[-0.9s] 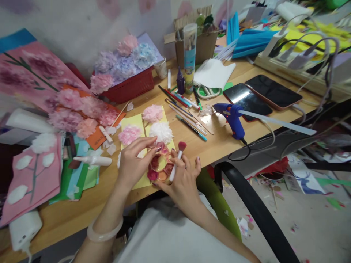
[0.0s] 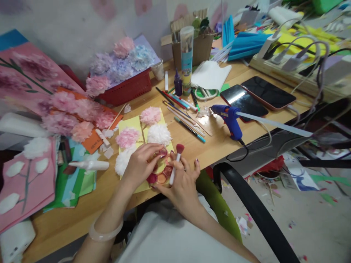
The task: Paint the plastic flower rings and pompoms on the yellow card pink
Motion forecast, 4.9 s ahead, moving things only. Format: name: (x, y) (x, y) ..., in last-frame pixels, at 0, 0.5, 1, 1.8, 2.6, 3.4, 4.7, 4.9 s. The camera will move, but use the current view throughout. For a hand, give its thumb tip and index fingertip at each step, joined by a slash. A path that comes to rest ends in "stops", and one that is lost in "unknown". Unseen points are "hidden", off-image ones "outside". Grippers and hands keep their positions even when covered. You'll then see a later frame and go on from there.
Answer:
white-handled makeup brush with pink bristles: (176, 164) (176, 163) (177, 163) (176, 163) (177, 163) (190, 182) (91, 172) (100, 169)
small pot of pink pigment: (163, 151) (161, 149) (160, 149) (163, 150) (164, 152) (91, 160) (82, 177) (84, 174)
left hand: (161, 153)/(166, 149) (157, 151)/(161, 143) (156, 149)/(159, 141) (160, 152)/(164, 145) (162, 154)/(168, 149) (81, 164)/(92, 153) (71, 178)/(86, 169) (72, 177)/(85, 169)
right hand: (154, 180)/(168, 163) (154, 179)/(168, 163) (155, 179)/(168, 163) (155, 179)/(168, 163) (154, 180)/(168, 164) (196, 193)/(183, 173) (84, 143)/(96, 170) (94, 135)/(105, 168)

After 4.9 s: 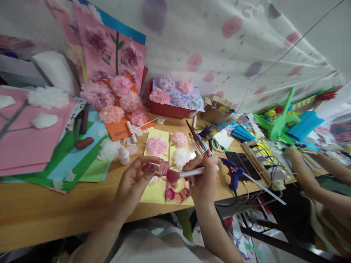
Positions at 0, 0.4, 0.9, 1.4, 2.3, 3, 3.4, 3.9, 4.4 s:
white-handled makeup brush with pink bristles: (190, 173) (194, 172) (181, 159) (166, 158) (154, 132) (147, 138) (150, 126) (161, 129) (168, 129)
small pot of pink pigment: (162, 169) (163, 168) (140, 182) (139, 178) (138, 177) (138, 177) (138, 174) (138, 176) (141, 175)
left hand: (156, 166)/(158, 163) (158, 169)/(158, 165) (131, 176)/(137, 177) (136, 173)/(134, 175) (136, 174)/(134, 175) (133, 173)/(136, 173) (133, 177)/(134, 175) (132, 179)/(134, 174) (135, 177)/(134, 175)
right hand: (209, 152)/(193, 174) (212, 157)/(191, 173) (178, 158)/(176, 158) (165, 154)/(166, 157) (147, 127)/(156, 134) (139, 136)/(147, 139) (141, 129)/(149, 133) (154, 124)/(160, 130) (162, 124)/(168, 129)

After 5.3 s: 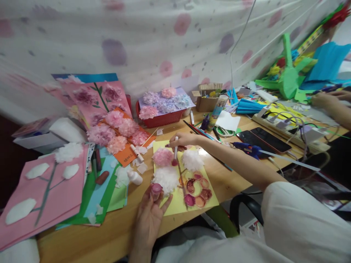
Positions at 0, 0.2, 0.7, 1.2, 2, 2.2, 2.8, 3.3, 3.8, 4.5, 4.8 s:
white-handled makeup brush with pink bristles: (175, 151) (169, 150) (165, 154) (164, 155) (166, 151) (167, 149) (172, 155) (192, 179) (199, 181) (161, 137) (162, 135)
small pot of pink pigment: (156, 191) (157, 191) (158, 191) (158, 192) (157, 192) (158, 192) (159, 192) (160, 190) (165, 192) (166, 195) (169, 195)
left hand: (150, 196)/(150, 188) (152, 196)/(151, 188) (151, 197)/(151, 189) (152, 197)/(151, 189) (150, 197)/(151, 189) (151, 197)/(152, 190) (152, 198)/(152, 188) (153, 195)/(150, 187) (162, 196)/(157, 188) (162, 192)/(159, 190) (164, 192)/(160, 192)
right hand: (163, 144)/(173, 149) (161, 145)/(170, 149) (160, 150)/(167, 152) (161, 147)/(167, 150) (158, 146)/(168, 150) (159, 142)/(170, 147) (160, 151)/(173, 153) (185, 168)/(189, 180) (189, 169)/(192, 186) (151, 136)/(156, 140) (155, 133)/(158, 138)

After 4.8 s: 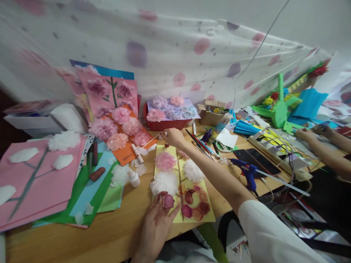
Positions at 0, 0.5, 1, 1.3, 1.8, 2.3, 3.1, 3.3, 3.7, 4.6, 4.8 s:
white-handled makeup brush with pink bristles: (166, 140) (173, 141) (178, 143) (179, 147) (181, 147) (177, 154) (156, 148) (159, 155) (159, 150) (210, 194) (226, 192)
right hand: (160, 136)/(161, 142) (167, 136)/(167, 140) (171, 138)/(176, 145) (174, 141)/(178, 148) (175, 143)/(179, 153) (170, 145)/(174, 156) (150, 145)/(154, 149) (151, 149)/(157, 152) (155, 144)/(159, 148) (210, 188)/(200, 193) (220, 189)/(216, 191)

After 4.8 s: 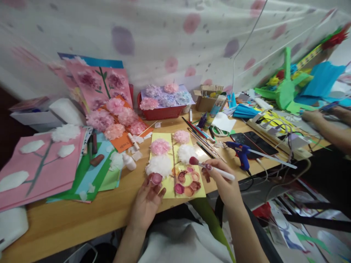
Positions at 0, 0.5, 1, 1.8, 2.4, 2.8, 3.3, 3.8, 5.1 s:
white-handled makeup brush with pink bristles: (212, 169) (216, 170) (199, 163) (198, 166) (183, 153) (166, 148) (161, 152) (164, 149) (153, 137)
small pot of pink pigment: (156, 179) (161, 180) (165, 179) (165, 180) (163, 179) (160, 179) (158, 180) (160, 177) (162, 179)
left hand: (151, 182)/(150, 178) (155, 183)/(153, 177) (159, 180)/(159, 176) (159, 181)/(160, 176) (155, 181)/(157, 176) (153, 181)/(156, 177) (152, 182)/(156, 177) (154, 179)/(157, 175) (155, 177)/(161, 170)
right hand: (205, 166)/(203, 169) (212, 158)/(207, 171) (191, 154)/(199, 168) (192, 158)/(200, 169) (172, 152)/(178, 155) (155, 148)/(165, 154) (157, 150)/(165, 156) (158, 148)/(167, 155) (146, 134)/(155, 140)

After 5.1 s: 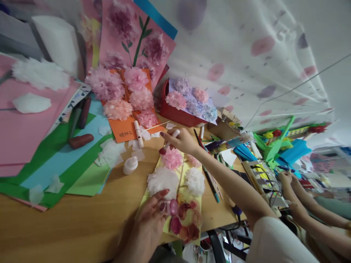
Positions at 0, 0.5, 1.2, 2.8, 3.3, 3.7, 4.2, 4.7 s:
white-handled makeup brush with pink bristles: (169, 142) (169, 135) (169, 135) hidden hidden hidden (197, 154) (210, 165)
small pot of pink pigment: (171, 207) (171, 209) (171, 211) (163, 200) (161, 200) (159, 201) (152, 203) (155, 204)

